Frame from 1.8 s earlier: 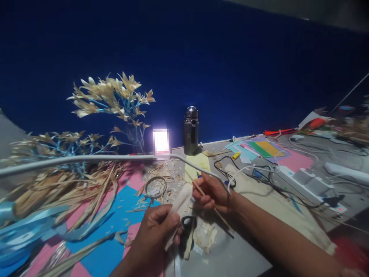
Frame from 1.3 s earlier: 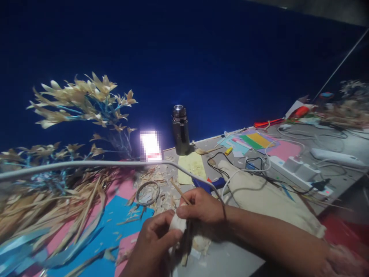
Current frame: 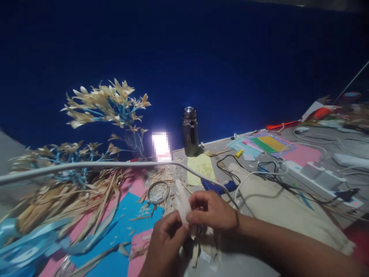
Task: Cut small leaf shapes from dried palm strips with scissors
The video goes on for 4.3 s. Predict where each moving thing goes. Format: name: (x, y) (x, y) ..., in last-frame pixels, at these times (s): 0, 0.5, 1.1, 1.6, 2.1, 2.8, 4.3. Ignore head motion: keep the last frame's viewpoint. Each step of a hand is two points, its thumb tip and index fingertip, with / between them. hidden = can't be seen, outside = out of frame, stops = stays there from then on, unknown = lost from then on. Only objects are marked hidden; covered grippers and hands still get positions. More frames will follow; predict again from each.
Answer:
black-handled scissors: (190, 230) (190, 230) (190, 230) (190, 230) (190, 230) (191, 229) (187, 208)
pale dried palm strip: (183, 205) (189, 225) (175, 244) (187, 222) (155, 224) (156, 224) (167, 204)
narrow pale palm strip: hidden hidden (193, 203) (186, 199) stops
left hand: (193, 222)/(192, 223) (188, 217)/(184, 221) (180, 225)/(175, 234) (192, 221)/(186, 229) (162, 208)/(155, 215) (163, 211)/(159, 223) (172, 206)/(165, 217)
right hand: (186, 215)/(189, 211) (184, 225)/(196, 225) (193, 193)/(197, 196) (185, 218)/(190, 218) (196, 197)/(196, 202) (198, 220)/(198, 221) (190, 226)/(193, 220)

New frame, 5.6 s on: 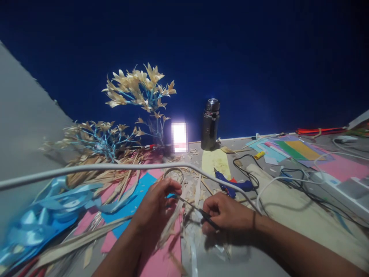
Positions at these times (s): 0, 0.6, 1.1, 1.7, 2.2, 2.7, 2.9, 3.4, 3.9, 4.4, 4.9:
black-handled scissors: (200, 211) (203, 200) (202, 197) (216, 193) (214, 197) (216, 187) (218, 184) (218, 186) (215, 185) (215, 185) (217, 180)
pale dried palm strip: (172, 196) (167, 190) (202, 211) (206, 217) (204, 218) (201, 202) (201, 205) (199, 198) (199, 203) (205, 209) (206, 205)
left hand: (173, 178)/(178, 188) (177, 183)/(173, 185) (206, 213)/(199, 222) (207, 215)/(198, 220) (206, 214)/(205, 218) (207, 203)/(203, 210) (201, 203)/(197, 210) (206, 202)/(200, 201) (203, 206)/(197, 206) (209, 209)/(200, 214) (207, 208)/(198, 213)
right hand: (200, 236)/(209, 225) (198, 217)/(209, 211) (199, 228)/(204, 208) (210, 229)/(207, 205) (207, 233)/(206, 207) (203, 210)/(207, 195) (205, 204)/(205, 195) (201, 204)/(206, 193) (202, 206)/(205, 194) (202, 210)/(205, 197) (208, 200)/(207, 192)

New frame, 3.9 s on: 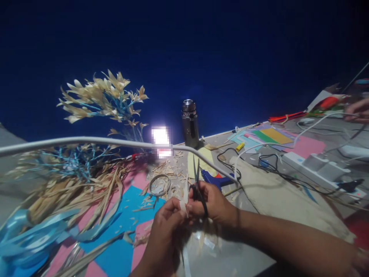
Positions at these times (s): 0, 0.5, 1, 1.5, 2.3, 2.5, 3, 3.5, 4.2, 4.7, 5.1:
black-handled scissors: (197, 186) (197, 186) (198, 181) (202, 178) (200, 180) (200, 180) (197, 181) (201, 180) (195, 183) (188, 199) (178, 189)
pale dried palm strip: (184, 208) (190, 212) (190, 208) (188, 204) (189, 206) (187, 205) (187, 206) (186, 205) (177, 200) (167, 190) (161, 178)
left hand: (188, 210)/(182, 211) (194, 211)/(186, 218) (190, 212)/(183, 218) (185, 208)/(186, 207) (188, 207)/(184, 212) (185, 206)/(184, 209) (187, 208)/(181, 212) (187, 208)/(183, 215) (178, 202)/(175, 205) (168, 191)/(165, 194) (162, 179)/(160, 181)
right hand: (185, 211)/(190, 197) (185, 215)/(189, 200) (190, 204)/(191, 194) (190, 201)/(193, 192) (189, 202)/(193, 194) (190, 204)/(192, 195) (189, 206)/(188, 195) (194, 204)/(192, 197) (189, 198)/(193, 199) (188, 215)/(193, 220) (179, 198)/(185, 213)

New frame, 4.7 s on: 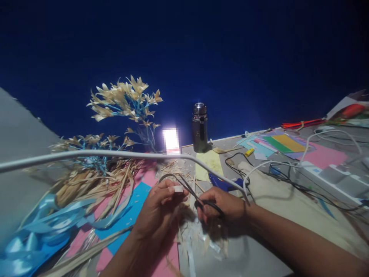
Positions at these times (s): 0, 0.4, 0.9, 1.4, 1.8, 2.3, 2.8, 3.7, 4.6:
black-handled scissors: (197, 199) (189, 188) (193, 197) (193, 197) (193, 201) (198, 184) (207, 173) (190, 199) (192, 200)
pale dried palm strip: (178, 189) (173, 177) (177, 183) (176, 185) (175, 187) (179, 183) (195, 192) (180, 182) (178, 183)
left hand: (179, 189)/(176, 192) (174, 177)/(171, 180) (176, 183)/(172, 187) (176, 184)/(173, 186) (175, 187)/(176, 185) (180, 183)/(176, 185) (197, 193)/(191, 197) (183, 185)/(178, 191) (181, 186)/(177, 192)
right hand: (197, 214)/(200, 221) (190, 196)/(194, 213) (192, 209)/(197, 214) (193, 212)/(203, 217) (193, 216)/(206, 220) (191, 199)/(192, 196) (194, 186)/(197, 183) (183, 214)/(195, 219) (188, 218)/(199, 219)

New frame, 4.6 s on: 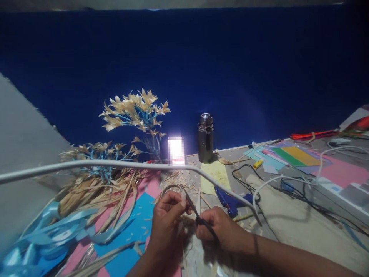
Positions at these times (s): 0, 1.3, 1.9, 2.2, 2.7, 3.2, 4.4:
black-handled scissors: (198, 217) (213, 193) (198, 216) (198, 218) (209, 196) hidden (198, 214)
pale dried palm strip: (184, 197) (198, 207) (184, 201) (184, 200) (188, 203) (200, 216) (191, 205)
left hand: (187, 200)/(182, 207) (202, 210)/(196, 214) (183, 196)/(179, 199) (185, 196)/(181, 201) (189, 199)/(185, 201) (198, 210)/(194, 213) (191, 198)/(187, 205)
right hand: (194, 238)/(206, 239) (197, 212)/(203, 203) (191, 232)/(203, 237) (190, 235)/(205, 241) (195, 213)/(199, 207) unknown

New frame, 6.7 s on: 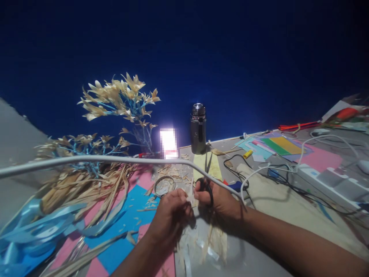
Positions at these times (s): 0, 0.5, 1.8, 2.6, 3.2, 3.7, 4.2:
black-handled scissors: (206, 180) (206, 178) (192, 206) (204, 184) (204, 185) (205, 188) hidden
pale dried palm strip: (189, 199) (187, 195) (179, 195) (187, 198) (190, 200) (191, 205) (189, 196)
left hand: (188, 199)/(184, 203) (189, 198)/(187, 198) (179, 194)/(178, 193) (193, 200)/(188, 201) (194, 198)/(188, 203) (195, 207)/(193, 207) (189, 191)/(185, 201)
right hand: (192, 193)/(198, 189) (193, 192)/(198, 188) (192, 226)/(198, 230) (189, 207)/(195, 197) (188, 205)/(195, 194) (191, 210)/(195, 199) unknown

